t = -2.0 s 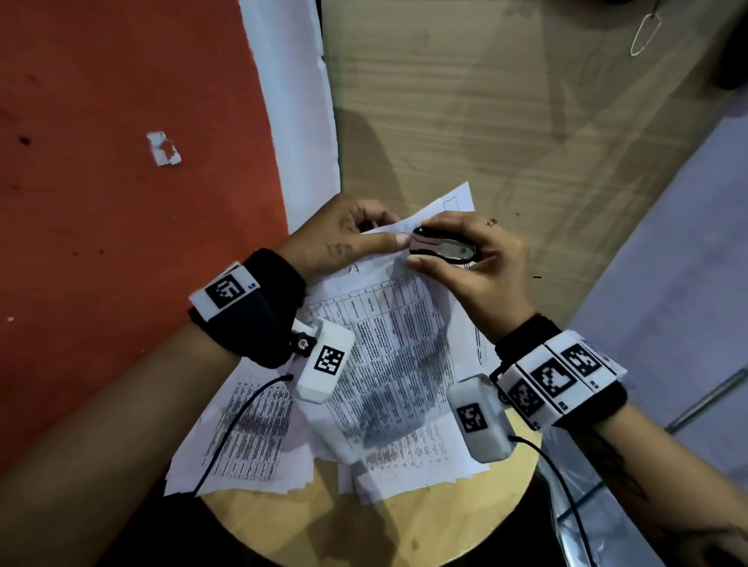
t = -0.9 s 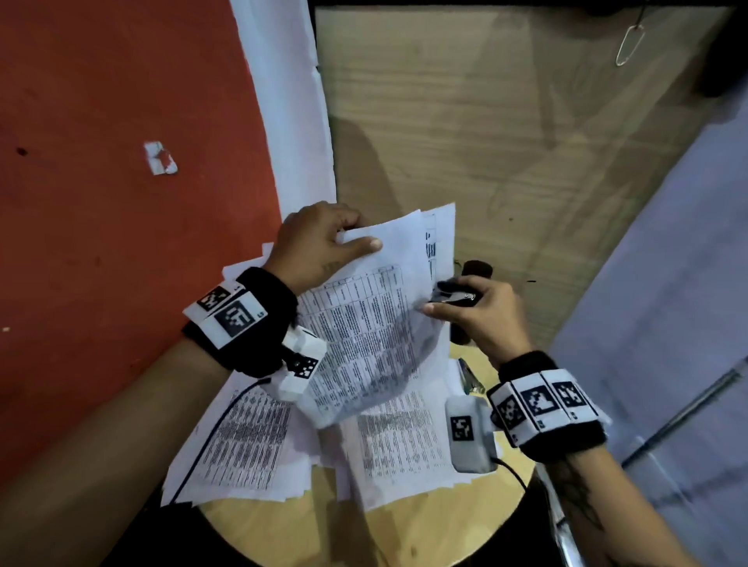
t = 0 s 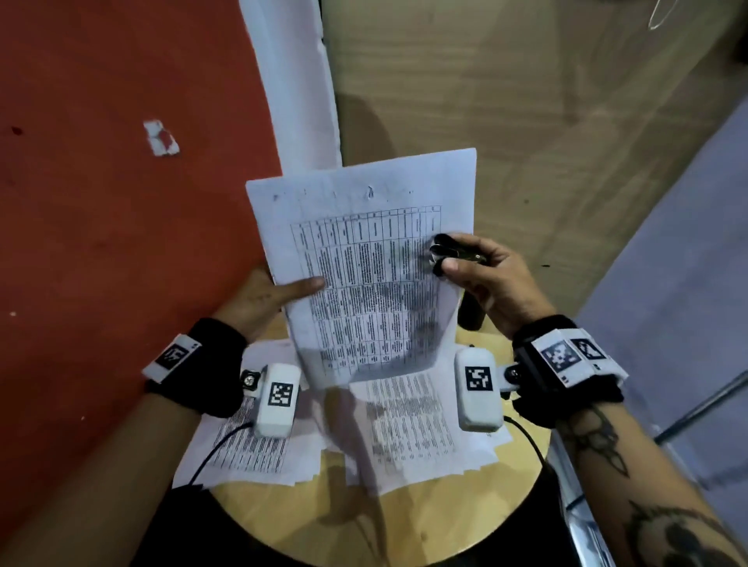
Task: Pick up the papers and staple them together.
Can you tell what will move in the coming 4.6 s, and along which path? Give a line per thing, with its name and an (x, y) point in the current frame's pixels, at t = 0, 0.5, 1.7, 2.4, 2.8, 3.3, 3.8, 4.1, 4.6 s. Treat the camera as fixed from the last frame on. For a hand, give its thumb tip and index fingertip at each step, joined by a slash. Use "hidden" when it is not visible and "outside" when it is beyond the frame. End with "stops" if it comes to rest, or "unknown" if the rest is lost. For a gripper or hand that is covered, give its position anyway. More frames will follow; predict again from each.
black staple remover: (456, 251) (442, 406) (438, 427) (439, 427) (438, 427) (442, 430) (477, 316) (484, 287) (502, 269)
set of printed sheets: (367, 271) (260, 397) (258, 408) stops
set of printed sheets: (409, 419) (409, 419) (409, 419) (404, 408) (406, 409) (403, 406) (413, 337) (407, 312) (423, 300)
left hand: (326, 282)/(326, 265) (231, 379)/(214, 374) (373, 378)/(351, 386) (362, 367)/(350, 370) (378, 371)/(375, 388) (378, 387)/(364, 383) (370, 335)/(371, 323) (362, 313)/(360, 299) (430, 257)/(413, 225)
right hand: (449, 274)/(440, 240) (428, 402)/(433, 416) (431, 419)/(436, 431) (430, 418)/(435, 433) (431, 417)/(435, 432) (435, 425)/(440, 430) (487, 317)/(475, 308) (497, 288)/(478, 272) (535, 284)/(497, 249)

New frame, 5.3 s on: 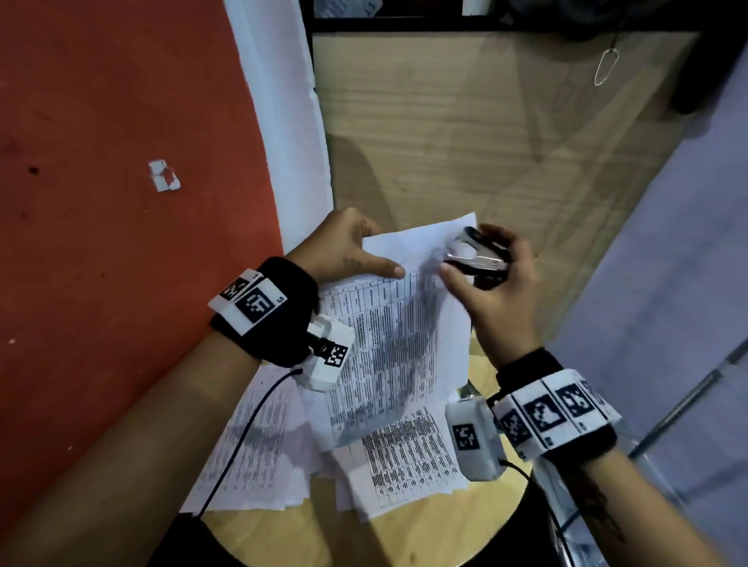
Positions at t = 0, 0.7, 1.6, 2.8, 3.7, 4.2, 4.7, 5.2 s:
black staple remover: (479, 256) (427, 268) (420, 268) (433, 247) (440, 270) (427, 278) (422, 264) (415, 253)
set of printed sheets: (392, 333) (386, 342) (379, 342) (394, 321) (355, 314) (356, 304) (366, 342) (379, 352)
left hand: (404, 272)/(384, 266) (416, 264)/(394, 262) (405, 271)/(391, 265) (411, 243)/(389, 247) (372, 243)/(364, 246) (391, 250)/(379, 239) (402, 241)/(377, 245) (396, 243)/(372, 249)
right hand: (441, 262)/(478, 227) (409, 281)/(408, 243) (405, 273)/(404, 247) (402, 258)/(414, 230) (408, 293)/(423, 255) (402, 299)/(412, 262) (402, 272)/(416, 234) (401, 259)/(402, 225)

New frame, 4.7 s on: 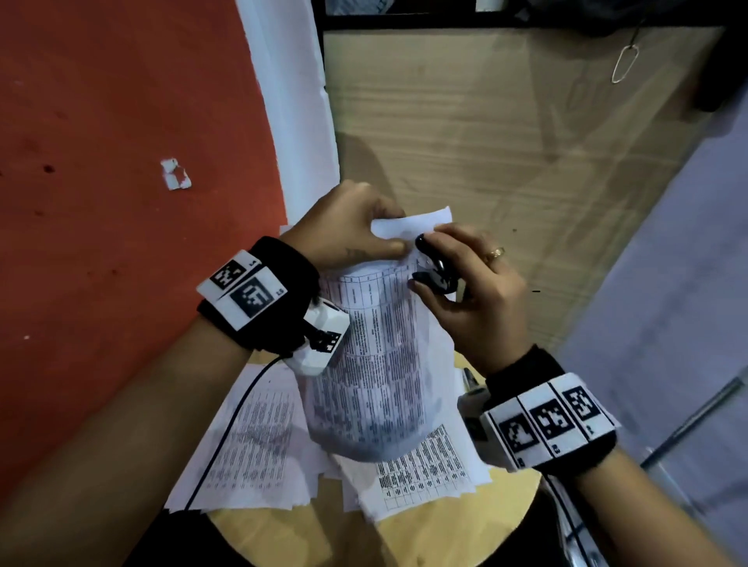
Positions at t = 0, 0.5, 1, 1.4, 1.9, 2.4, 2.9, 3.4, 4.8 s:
black staple remover: (435, 267) (428, 255) (425, 256) (427, 261) (442, 247) (461, 235) (497, 237) (447, 286) (438, 457)
set of printed sheets: (376, 345) (389, 355) (393, 361) (405, 376) (412, 377) (414, 365) (373, 340) (354, 322) (253, 438)
left hand: (414, 242)/(388, 247) (409, 244)/(384, 251) (408, 249)/(392, 253) (408, 261)/(395, 257) (412, 257)/(408, 251) (418, 238)/(428, 235) (386, 224)/(368, 237) (387, 243)/(369, 250) (230, 432)/(202, 420)
right hand: (414, 274)/(428, 236) (413, 261)/(415, 227) (409, 257)/(410, 229) (412, 261)/(408, 234) (407, 255)/(422, 229) (420, 252)/(437, 207) (460, 236)/(478, 221) (425, 300)/(433, 271) (431, 440)/(426, 462)

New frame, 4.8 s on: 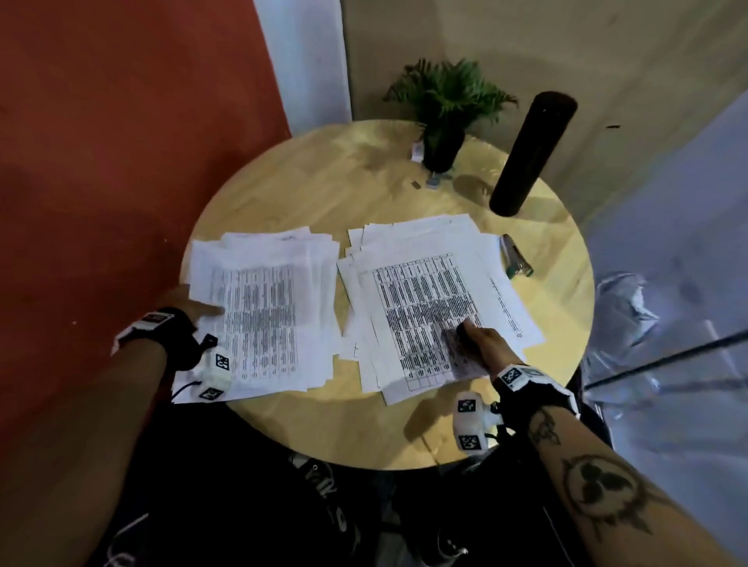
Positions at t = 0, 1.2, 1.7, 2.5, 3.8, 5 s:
black staple remover: (466, 338) (468, 339) (530, 234) (642, 212) (559, 83) (550, 78)
set of printed sheets: (257, 318) (258, 347) stops
set of printed sheets: (423, 316) (434, 308) (462, 283) (534, 271) hidden hidden
left hand: (230, 313)/(198, 298) (397, 295)/(384, 290) (406, 270)/(405, 242) (445, 171)/(406, 83) (551, 56)/(442, 86) (561, 26)/(461, 58)
right hand: (459, 321)/(452, 343) (460, 322)/(461, 338) (554, 239)/(529, 223) (713, 239)/(636, 178) (494, 129)/outside (487, 96)/outside

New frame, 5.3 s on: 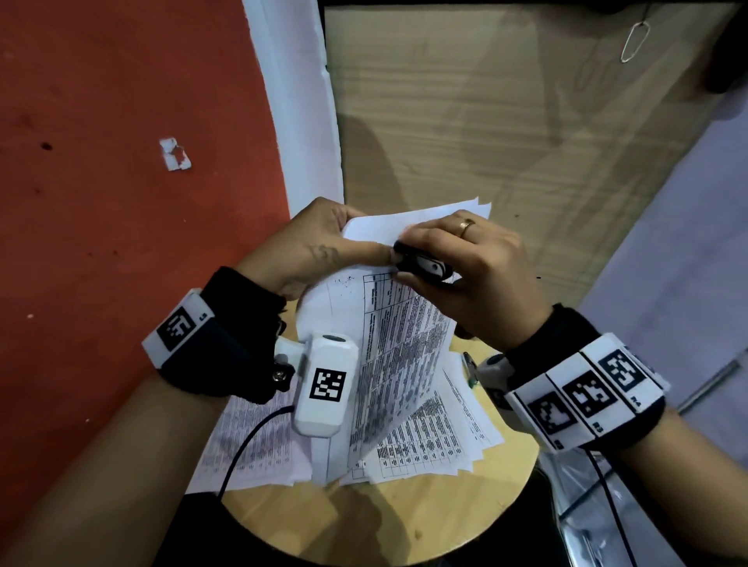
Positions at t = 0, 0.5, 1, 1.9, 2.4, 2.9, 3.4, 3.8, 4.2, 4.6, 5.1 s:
black staple remover: (423, 262) (442, 251) (480, 231) (447, 248) (463, 235) (438, 282) (437, 282) (458, 274) (456, 275) (434, 235) (494, 219)
set of printed sheets: (386, 341) (388, 338) (395, 349) (392, 354) (410, 332) (389, 316) (392, 307) (391, 317) (380, 313) (375, 313) (390, 322)
left hand: (406, 270)/(403, 256) (403, 254)/(407, 250) (405, 252)/(408, 252) (405, 251)/(402, 255) (420, 248)/(409, 256) (410, 249)/(384, 259) (409, 255)/(378, 265) (386, 254)/(367, 259) (371, 250)/(354, 259) (389, 248)/(365, 237) (403, 247)/(392, 253)
right hand: (395, 266)/(404, 241) (403, 266)/(416, 223) (440, 251)/(460, 213) (401, 245)/(403, 247) (410, 251)/(420, 262) (406, 263)/(409, 261) (404, 266)/(405, 261) (425, 264)/(439, 260) (439, 270)/(440, 267) (418, 238)/(419, 234) (448, 190)/(448, 207)

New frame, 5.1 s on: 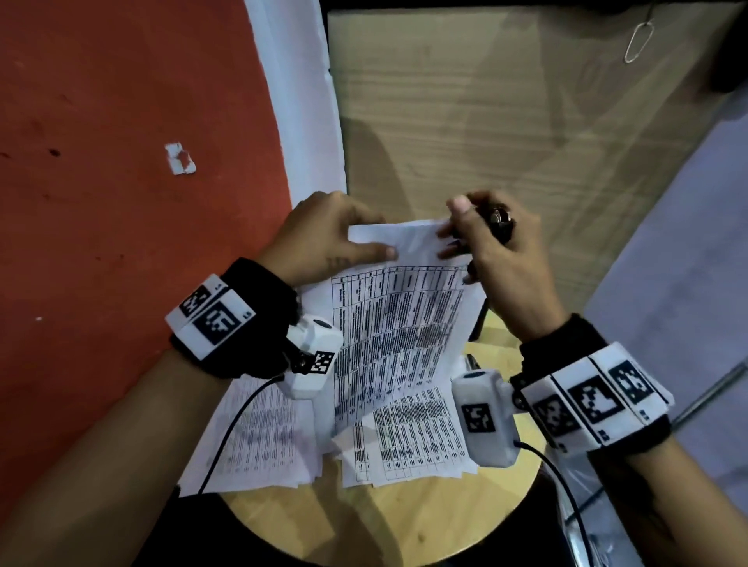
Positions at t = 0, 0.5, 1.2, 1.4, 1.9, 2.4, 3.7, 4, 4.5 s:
black staple remover: (496, 222) (436, 261) (422, 261) (419, 264) (421, 263) (449, 238) (445, 251) (424, 277) (455, 288)
set of printed sheets: (392, 325) (375, 345) (384, 357) (378, 357) (385, 358) (393, 356) (390, 343) (400, 341) (401, 313)
left hand: (404, 250)/(394, 256) (395, 251)/(381, 260) (410, 261)/(411, 260) (412, 260)/(404, 264) (410, 270)/(408, 264) (408, 258)/(406, 255) (417, 246)/(378, 223) (415, 239)/(386, 232) (397, 234)/(374, 215)
right hand: (450, 194)/(449, 210) (397, 291)/(425, 231) (398, 282)/(401, 235) (400, 283)/(398, 240) (399, 278)/(400, 241) (415, 261)/(431, 211) (408, 243)/(416, 261) (403, 261)/(413, 242) (430, 289)/(435, 298)

